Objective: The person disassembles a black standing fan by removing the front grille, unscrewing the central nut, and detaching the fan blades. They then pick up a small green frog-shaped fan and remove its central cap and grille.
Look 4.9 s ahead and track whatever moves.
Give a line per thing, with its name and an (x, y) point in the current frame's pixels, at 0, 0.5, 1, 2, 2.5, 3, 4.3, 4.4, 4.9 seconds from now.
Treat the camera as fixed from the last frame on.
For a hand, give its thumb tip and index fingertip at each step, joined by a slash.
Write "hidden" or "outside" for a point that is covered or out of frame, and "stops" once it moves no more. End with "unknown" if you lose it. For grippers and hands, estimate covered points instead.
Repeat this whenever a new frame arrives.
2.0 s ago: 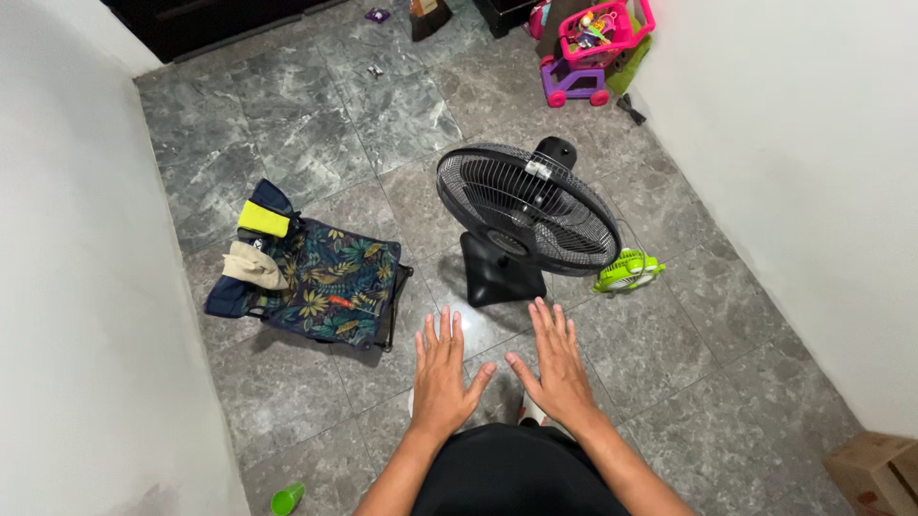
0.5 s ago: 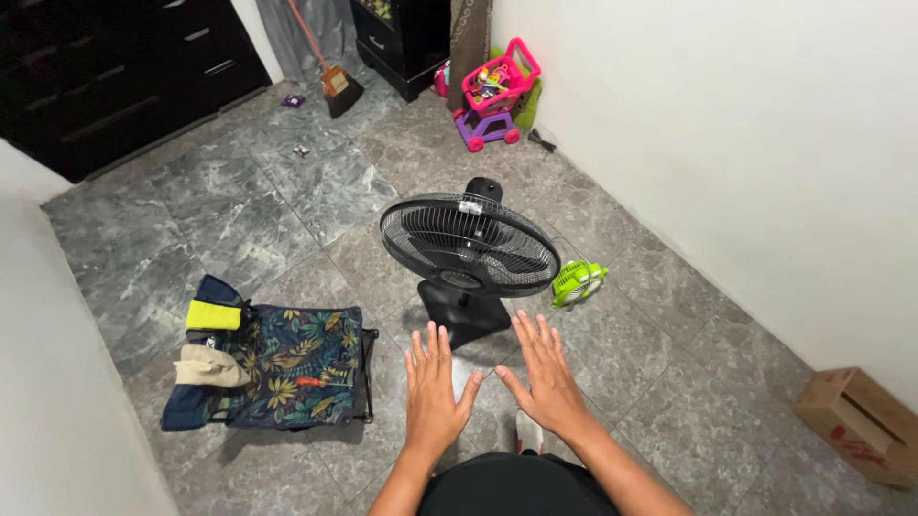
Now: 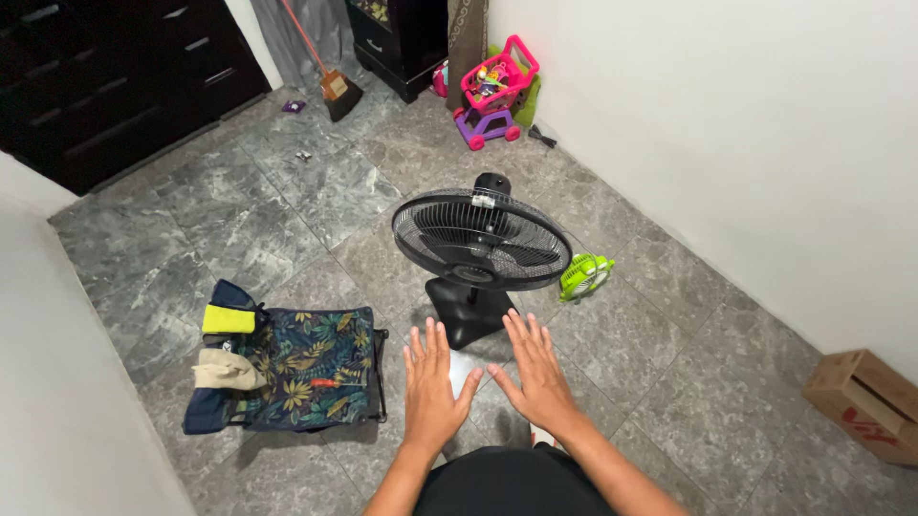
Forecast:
orange-handled screwdriver: (334, 383) (334, 383) (334, 383) (386, 429) (471, 325) (533, 220) (519, 223) stops
round wire front grille: (478, 252) (478, 252) (478, 252) (478, 252) (478, 252) (459, 255) (468, 263) stops
left hand: (479, 369)/(437, 322) (402, 396)/(402, 398) (357, 409)/(362, 421) (395, 454)/(401, 456) (426, 298)/(416, 279) (466, 218)/(463, 206) (471, 225)/(471, 216) stops
right hand: (490, 369)/(508, 316) (439, 413)/(449, 413) (399, 436)/(399, 430) (407, 431)/(417, 430) (503, 342)/(497, 337) (549, 234)/(545, 220) (531, 236)/(538, 239) (529, 246)/(540, 239) (530, 250)/(542, 237)

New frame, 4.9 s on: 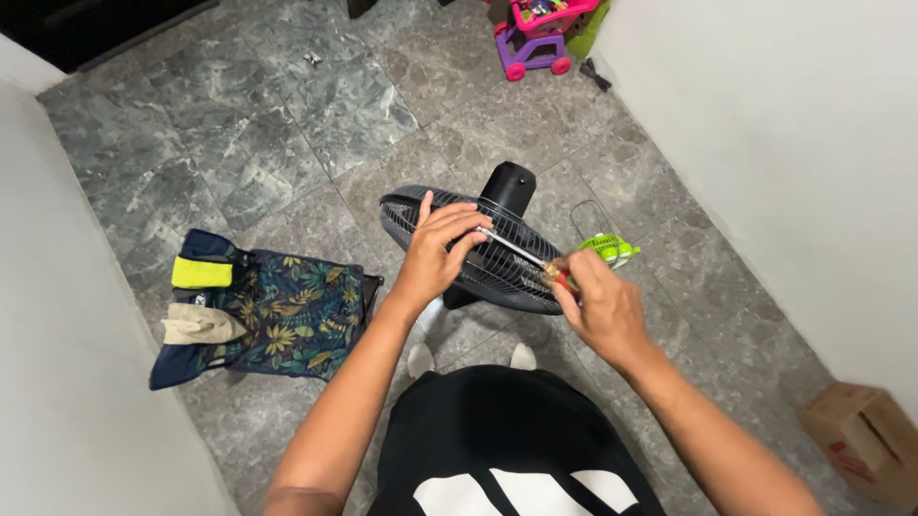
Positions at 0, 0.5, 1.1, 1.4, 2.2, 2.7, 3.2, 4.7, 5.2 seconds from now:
left hand: (483, 239)/(487, 226) (482, 238)/(486, 225) (482, 239)/(485, 224) (482, 238)/(486, 224) (484, 236)/(463, 195) (485, 241)/(464, 202) (485, 241)/(464, 204) (486, 234)/(475, 203) (480, 233)/(479, 218)
right hand: (548, 289)/(566, 273) (549, 280)/(556, 267) (541, 291)/(557, 275) (544, 276)/(554, 269) (549, 278)/(558, 258) (547, 286)/(557, 268) (539, 290)/(552, 266) (549, 265)/(557, 255) (541, 278)/(550, 261)

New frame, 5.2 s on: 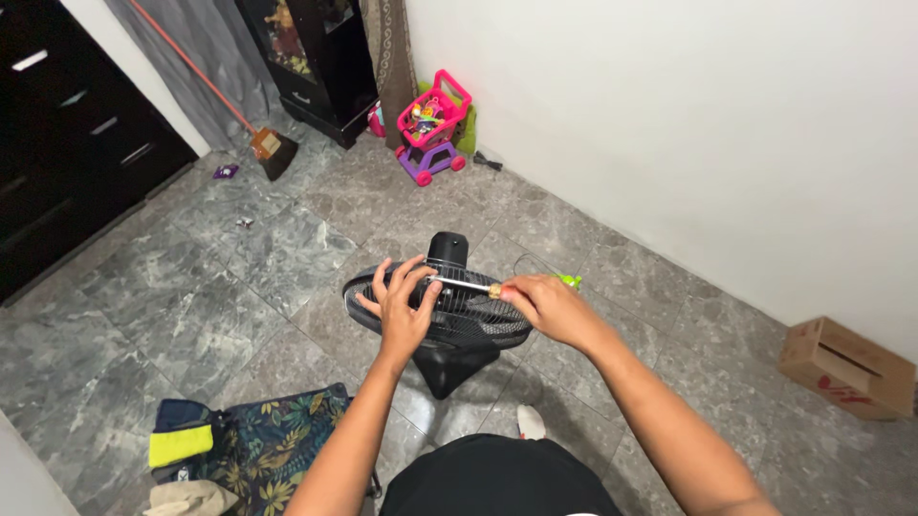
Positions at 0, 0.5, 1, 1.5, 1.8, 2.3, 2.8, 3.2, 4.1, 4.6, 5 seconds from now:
orange-handled screwdriver: (485, 290) (485, 286) (485, 293) (482, 291) (484, 289) (505, 282) (481, 273) (485, 283) (466, 304) (464, 309) (429, 378)
round wire front grille: (436, 315) (436, 314) (436, 320) (436, 320) (438, 319) (444, 313) (447, 310) (448, 312) (454, 317) (450, 329) (412, 371)
black standing fan: (443, 297) (442, 294) (443, 298) (441, 296) (444, 295) (451, 290) (456, 283) stops
left hand: (439, 287)/(434, 276) (437, 285)/(432, 273) (436, 289)/(430, 277) (434, 290)/(429, 279) (435, 288)/(431, 277) (450, 285)/(373, 260) (405, 289)/(388, 322) (404, 287)/(389, 322) (402, 295)/(400, 318) (403, 316)/(398, 329) (381, 396)/(384, 378)
right hand: (500, 301)/(502, 287) (500, 298)/(503, 286) (498, 308)/(502, 287) (490, 308)/(492, 280) (490, 300)/(489, 284) (496, 304)/(505, 284) (484, 288)/(488, 268) (498, 291)/(488, 270) (482, 315)/(481, 259) (480, 322)/(478, 307) (446, 384)/(437, 372)

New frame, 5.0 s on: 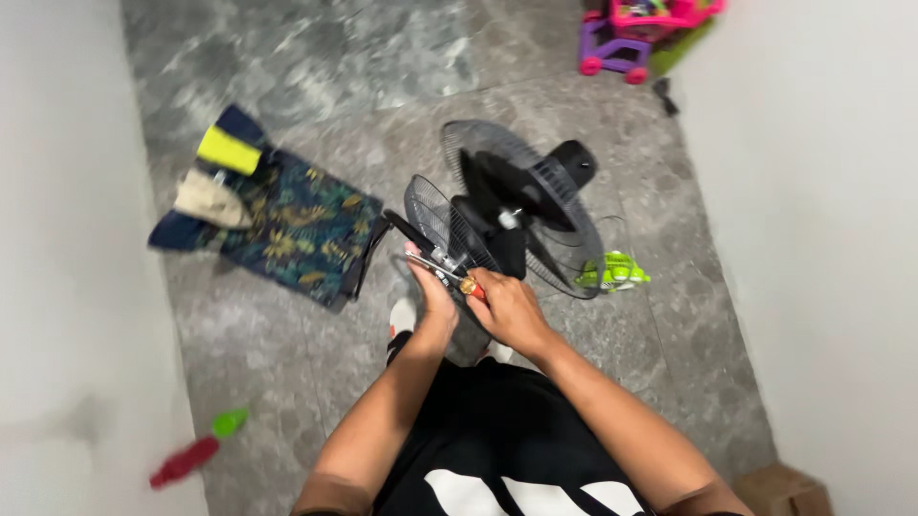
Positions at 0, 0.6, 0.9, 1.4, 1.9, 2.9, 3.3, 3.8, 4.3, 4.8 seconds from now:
orange-handled screwdriver: (458, 280) (288, 377) (272, 313) (292, 272) (285, 236) (378, 300) (316, 262) (334, 229) (363, 213) (363, 213)
round wire front grille: (442, 251) (343, 312) (324, 260) (331, 247) (324, 254) (336, 240) stops
left hand: (404, 255)/(416, 240) (258, 349)/(288, 357) (272, 315)/(265, 307) (272, 279)/(261, 270) (259, 287)/(234, 290) (383, 285)/(386, 277) (321, 271)/(325, 254) (351, 249)/(351, 232) (488, 81)/(499, 87) (501, 233)/(501, 238)
right hand: (469, 296)/(468, 280) (343, 354)/(329, 351) (324, 307)/(313, 303) (314, 290)/(317, 278) (303, 259)/(308, 254) (430, 333)/(438, 323) (408, 357)/(409, 357) (414, 304)/(408, 309) (556, 316)/(561, 313) (529, 247)/(534, 246)

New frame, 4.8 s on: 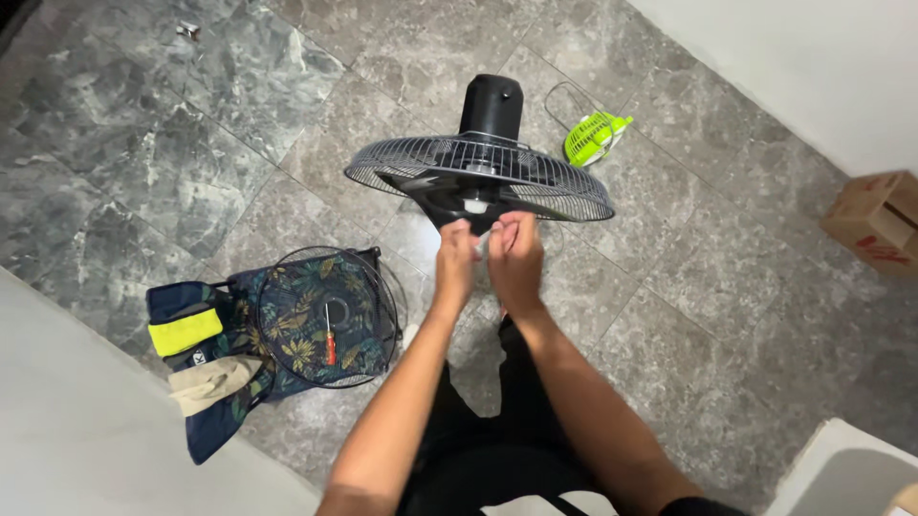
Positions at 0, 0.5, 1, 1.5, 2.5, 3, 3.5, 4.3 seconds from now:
black standing fan: (483, 163) (483, 163) (483, 163) (483, 163) (487, 137) (488, 152) (491, 138) (466, 147)
black three-blade fan propeller: (473, 192) (475, 178) (476, 184) (479, 173) (478, 169) (489, 179) (484, 171) (470, 170)
white central blade nut: (475, 206) (479, 195) (478, 202) (484, 192) (497, 191) (495, 193) (492, 196) hidden
left hand: (463, 225)/(467, 225) (463, 192)/(489, 202) (465, 212)/(479, 222) (457, 170)/(457, 162) (430, 177)/(442, 171) (443, 199)/(452, 195) (445, 178)/(441, 157) (417, 184)/(430, 176)
right hand: (501, 226)/(504, 219) (524, 208)/(519, 189) (531, 218)/(519, 194) (485, 191)/(502, 187) (500, 182)/(502, 184) (510, 197)/(502, 196) (495, 190)/(507, 194) (493, 192)/(487, 191)

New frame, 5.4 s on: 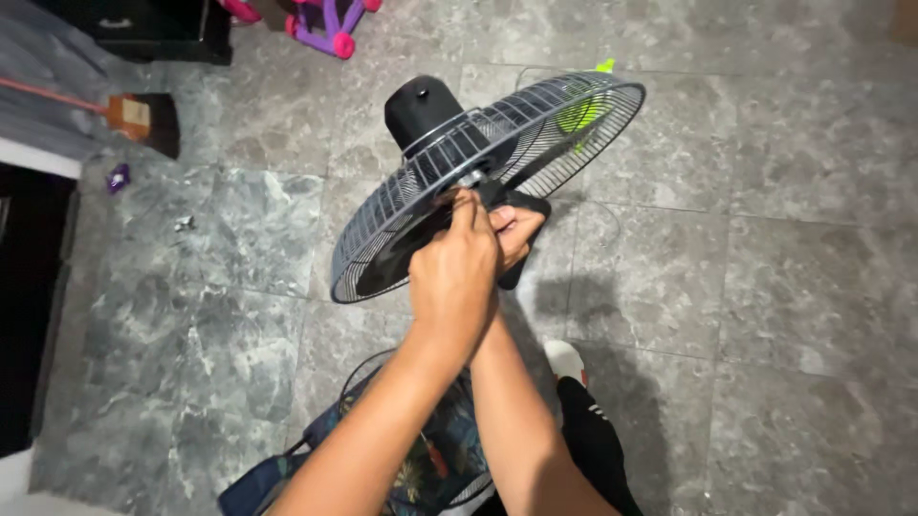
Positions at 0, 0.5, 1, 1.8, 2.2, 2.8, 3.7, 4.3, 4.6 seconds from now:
white central blade nut: hidden (502, 209) (486, 226) (483, 227) (488, 220) (491, 212) (489, 215) (489, 208) (479, 212)
left hand: (489, 228)/(467, 192) (454, 300)/(443, 265) (429, 303)/(404, 259) (444, 271)/(408, 229) (470, 309)/(464, 316) (489, 211)/(503, 202) (504, 212)/(486, 223) (505, 206)/(489, 218) (501, 209)/(479, 221)
right hand: (512, 183)/(509, 195) (512, 199)/(512, 201) (513, 217)/(507, 221) (494, 229)/(495, 224) (501, 219)/(486, 229) (552, 213)/(538, 213) (589, 298)/(561, 286) (589, 253)/(549, 229) (588, 219)/(565, 206)

